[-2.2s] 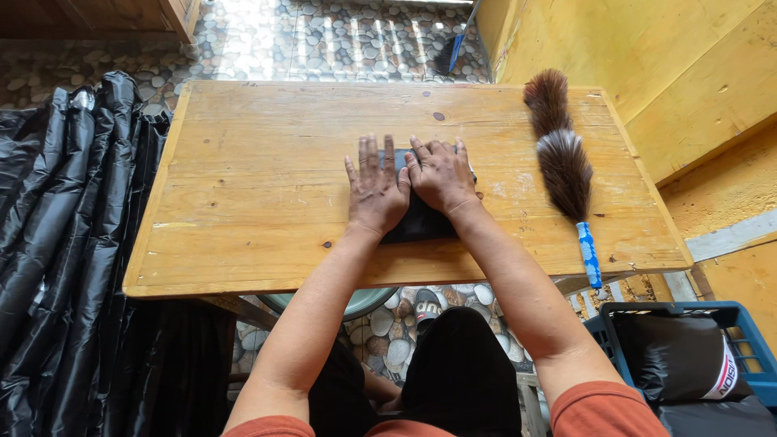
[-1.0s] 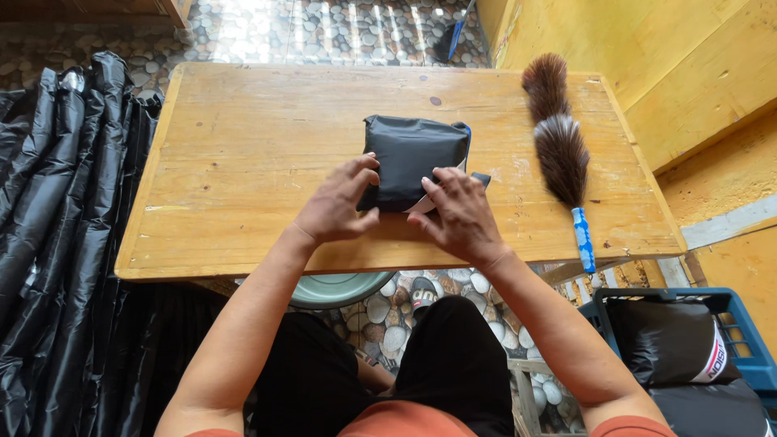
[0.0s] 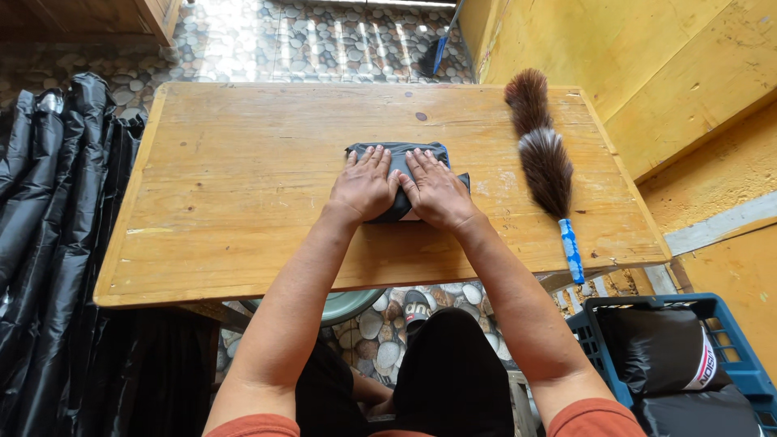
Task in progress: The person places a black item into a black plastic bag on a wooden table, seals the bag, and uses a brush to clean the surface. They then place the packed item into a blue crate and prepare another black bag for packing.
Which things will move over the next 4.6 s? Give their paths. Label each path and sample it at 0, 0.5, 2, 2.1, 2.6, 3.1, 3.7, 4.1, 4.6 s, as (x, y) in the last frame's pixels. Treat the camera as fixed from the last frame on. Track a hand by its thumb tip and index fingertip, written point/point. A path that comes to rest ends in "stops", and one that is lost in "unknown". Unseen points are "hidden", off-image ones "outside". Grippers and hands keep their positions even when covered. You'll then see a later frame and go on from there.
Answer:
folded black plastic bundle: (401, 181) (398, 181) (545, 253) (592, 282) outside outside outside outside outside
left hand: (400, 172)/(388, 153) (397, 181)/(386, 153) (521, 247)/(513, 222) (569, 284)/(561, 253) outside/(717, 431) outside outside outside (561, 355)/(554, 341)
right hand: (399, 178)/(407, 156) (398, 188)/(405, 159) (537, 250)/(556, 217) (589, 284)/(612, 252) outside outside outside outside (599, 353)/(606, 334)

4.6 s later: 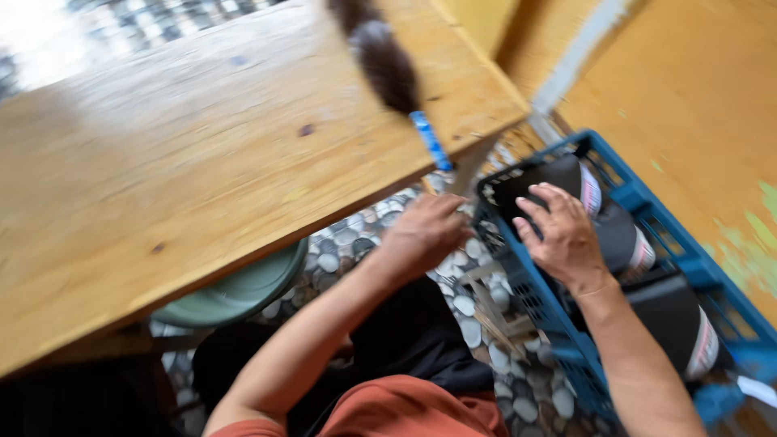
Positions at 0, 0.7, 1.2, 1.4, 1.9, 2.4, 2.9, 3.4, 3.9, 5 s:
long black plastic cover with blue end: hidden outside outside outside outside outside outside outside outside (234, 94)
left hand: (473, 232)/(468, 221) (237, 205)/(237, 189) outside outside outside outside outside outside (65, 261)/(54, 232) (229, 181)/(193, 133)
right hand: (515, 220)/(518, 201) (230, 203)/(221, 185) (143, 232)/(136, 221) (112, 240)/(104, 226) outside outside outside (37, 210)/outside (168, 156)/(143, 148) (443, 90)/(442, 69)

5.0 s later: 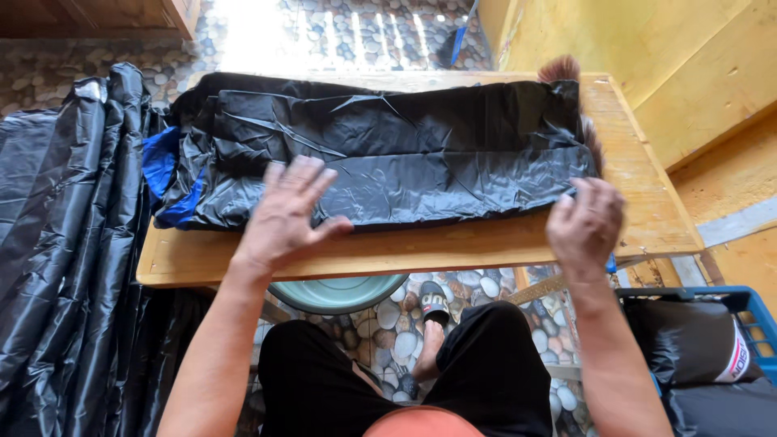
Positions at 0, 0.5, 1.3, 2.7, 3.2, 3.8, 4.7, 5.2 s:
brown feather duster with blue handle: (591, 143) (601, 132) (516, 140) (632, 186) (424, 177) (328, 170) (286, 179) (539, 162)
long black plastic cover with blue end: (382, 152) (408, 150) (421, 153) stops
left hand: (351, 225)/(334, 174) (260, 168)/(207, 154) (315, 156)/(273, 117) (322, 169)/(296, 146) (298, 155)/(270, 136) (240, 172)/(235, 154) (229, 168)/(234, 158) (264, 180)/(236, 165)
right hand: (568, 199)/(573, 181) (607, 215)/(616, 216) (527, 231)/(532, 186) (621, 241)/(630, 220) (429, 257)/(429, 221) (329, 249)/(335, 216) (336, 256)/(326, 215) (553, 240)/(556, 213)

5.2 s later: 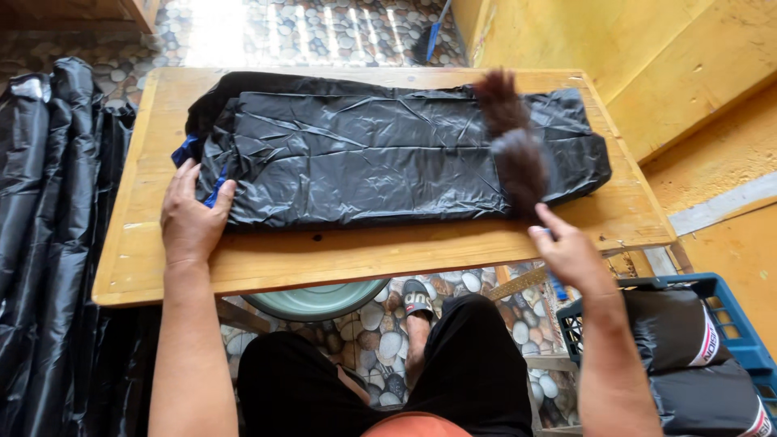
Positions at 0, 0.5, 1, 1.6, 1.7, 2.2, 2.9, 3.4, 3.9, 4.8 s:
brown feather duster with blue handle: (518, 160) (628, 162) (619, 120) (619, 120) (619, 120) (619, 120) (619, 120) (619, 120) (619, 120) (626, 172)
long black plastic cover with blue end: (391, 152) (391, 152) (400, 153) (396, 150) (395, 148) (394, 151) (401, 123) (414, 66) (419, 180) (387, 169)
left hand: (232, 184)/(201, 168) (225, 180)/(169, 161) (227, 140)/(184, 155) (232, 122)/(206, 134) (240, 124)/(223, 130) (239, 134)/(235, 132) (232, 110)/(225, 97) (212, 86)/(216, 88) (206, 194)/(217, 174) (254, 208)/(244, 168)
right hand: (533, 238)/(534, 211) (615, 211)/(627, 197) (579, 160)/(612, 139) (546, 125)/(548, 133) (542, 126)/(547, 136) (545, 131)/(543, 133) (555, 112)/(561, 89) (583, 90)/(581, 72) (606, 148)/(596, 139) (615, 211)/(646, 198)

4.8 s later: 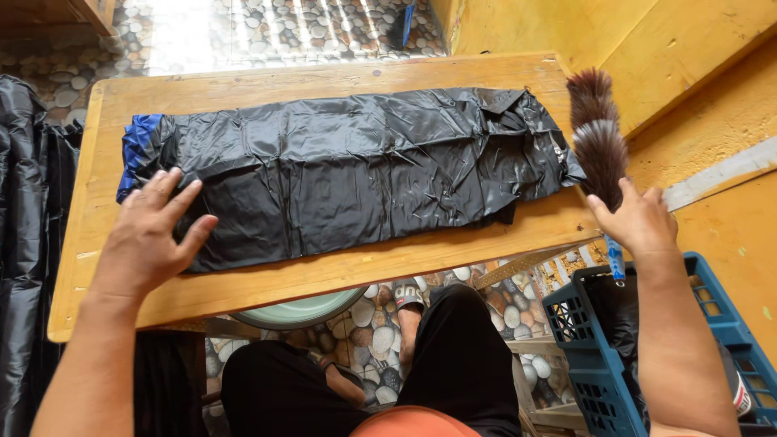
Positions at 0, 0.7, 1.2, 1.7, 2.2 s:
brown feather duster with blue handle: (601, 155) (374, 192) (574, 168) (442, 189) (491, 175)
left hand: (212, 224)/(198, 182) (296, 189)/(274, 151) (299, 190)/(279, 160) stops
right hand: (591, 196)/(622, 180) (421, 267)/(404, 225) (568, 232)/(578, 206) (473, 261)/(454, 239) (504, 254)/(517, 225)

